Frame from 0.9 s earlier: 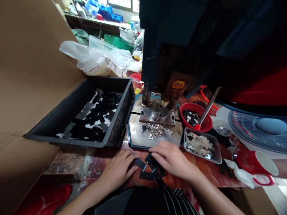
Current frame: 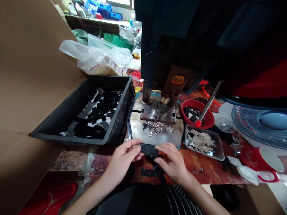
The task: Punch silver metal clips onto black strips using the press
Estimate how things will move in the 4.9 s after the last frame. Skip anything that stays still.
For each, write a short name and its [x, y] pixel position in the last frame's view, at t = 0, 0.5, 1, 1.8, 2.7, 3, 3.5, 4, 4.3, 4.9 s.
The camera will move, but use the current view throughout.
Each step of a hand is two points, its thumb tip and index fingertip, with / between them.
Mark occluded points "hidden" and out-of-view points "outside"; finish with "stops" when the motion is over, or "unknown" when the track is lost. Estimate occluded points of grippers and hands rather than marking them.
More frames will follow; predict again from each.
black strip: [149, 150] [158, 136] [160, 113] [161, 105] stops
left hand: [141, 146]/[142, 142] [152, 134]/[153, 135] [155, 111]/[156, 110] [156, 104]/[159, 103] [144, 129]/[146, 128] [147, 131]/[145, 130] [146, 129]/[145, 130] [156, 104]/[158, 104] [156, 103]/[158, 104] [151, 103]/[153, 102]
right hand: [156, 159]/[154, 148] [167, 137]/[166, 147] [165, 114]/[163, 113] [164, 105]/[163, 104] [165, 103]/[164, 105] [162, 106]/[161, 107] [166, 110]/[164, 106] [169, 109]/[163, 105] [168, 110]/[161, 106] [180, 112]/[175, 109]

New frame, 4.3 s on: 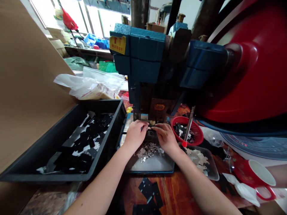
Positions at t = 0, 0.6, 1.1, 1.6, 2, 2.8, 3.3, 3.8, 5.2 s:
black strip: hidden hidden hidden hidden hidden [136, 179] [140, 165] [140, 155] [146, 152]
left hand: [146, 125]/[149, 125] [141, 126]/[143, 124] [149, 133]/[146, 125] [146, 136]/[143, 127] [117, 201]/[127, 193] [130, 180]/[129, 183] [135, 165]/[135, 165] [134, 155]/[136, 152] [136, 148]/[140, 142]
right hand: [159, 131]/[151, 128] [169, 132]/[164, 130] [185, 144]/[176, 141] [186, 143]/[175, 140] [166, 139]/[165, 139] [161, 150]/[159, 149] [155, 144]/[153, 145] [153, 133]/[150, 130] [156, 155]/[150, 154]

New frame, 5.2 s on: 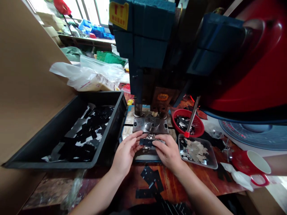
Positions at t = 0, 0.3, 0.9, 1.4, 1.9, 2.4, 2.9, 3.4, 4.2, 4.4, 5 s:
black strip: [147, 143] [153, 131] [151, 119] stops
left hand: [138, 139]/[141, 133] [149, 131]/[150, 129] [148, 118]/[151, 115] [146, 118]/[149, 113] [142, 144]/[145, 139] [143, 143]/[144, 143] [144, 136]/[146, 133] [142, 136]/[144, 133] [147, 118]/[149, 117] [147, 118]/[148, 117] [139, 124]/[139, 121]
right hand: [158, 145]/[152, 144] [157, 131]/[156, 129] [156, 119]/[155, 117] [155, 118]/[155, 116] [168, 138]/[166, 138] [164, 155]/[160, 149] [162, 162]/[157, 161] [154, 119]/[153, 120] [155, 125]/[153, 119] [154, 126]/[152, 120] [188, 134]/[175, 132]

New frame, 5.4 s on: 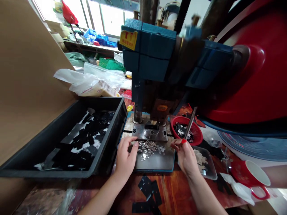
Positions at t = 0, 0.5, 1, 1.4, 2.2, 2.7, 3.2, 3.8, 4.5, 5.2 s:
black strip: hidden hidden [145, 189] [144, 195] [145, 153] [142, 143] [141, 143] [143, 149] [150, 126] [152, 127]
left hand: [137, 143]/[137, 139] [134, 156]/[136, 153] [141, 195]/[147, 185] [140, 198]/[142, 191] [140, 152]/[140, 151] [136, 143]/[138, 137] [133, 141]/[137, 135] [141, 154]/[139, 138] [149, 126]/[149, 125] [133, 143]/[136, 141]
right hand: [185, 145]/[177, 145] [157, 128]/[158, 126] [175, 141]/[176, 139] [150, 159]/[148, 160] [150, 158]/[149, 159] [154, 129]/[152, 128] [153, 135]/[153, 128] [152, 152]/[147, 150] [157, 127]/[155, 126] [166, 136]/[165, 134]

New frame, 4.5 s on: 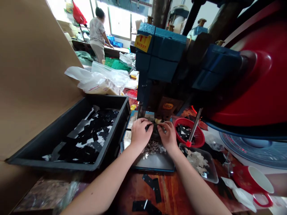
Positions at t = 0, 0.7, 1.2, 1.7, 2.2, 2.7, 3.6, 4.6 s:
left hand: [152, 125]/[153, 124] [136, 140]/[139, 138] [138, 147]/[139, 142] [139, 148]/[138, 144] [138, 146]/[138, 142] [143, 144]/[145, 140] [149, 127]/[149, 125] [147, 122]/[146, 118]
right hand: [159, 126]/[158, 125] [169, 136]/[167, 134] [170, 152]/[167, 149] [169, 161]/[165, 153] [169, 168]/[166, 159] [170, 162]/[167, 161] [158, 132]/[156, 125] [168, 132]/[164, 128]

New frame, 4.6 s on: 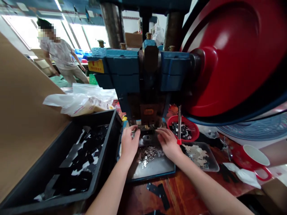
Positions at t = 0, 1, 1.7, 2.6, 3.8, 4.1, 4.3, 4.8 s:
black strip: [153, 189] [153, 189] [153, 189] [155, 190] [151, 198] [149, 169] [148, 164] [146, 161]
left hand: [138, 131]/[137, 127] [132, 158]/[132, 153] [134, 159]/[134, 154] [150, 199]/[153, 194] [149, 200]/[152, 196] [141, 166]/[143, 161] [141, 163]/[141, 156] [141, 165]/[141, 153]
right hand: [160, 136]/[156, 133] [167, 135]/[163, 136] [180, 130]/[180, 129] [157, 155]/[157, 157] [159, 143]/[154, 141] [158, 158]/[153, 157] [159, 159]/[153, 159] [154, 160]/[150, 160]

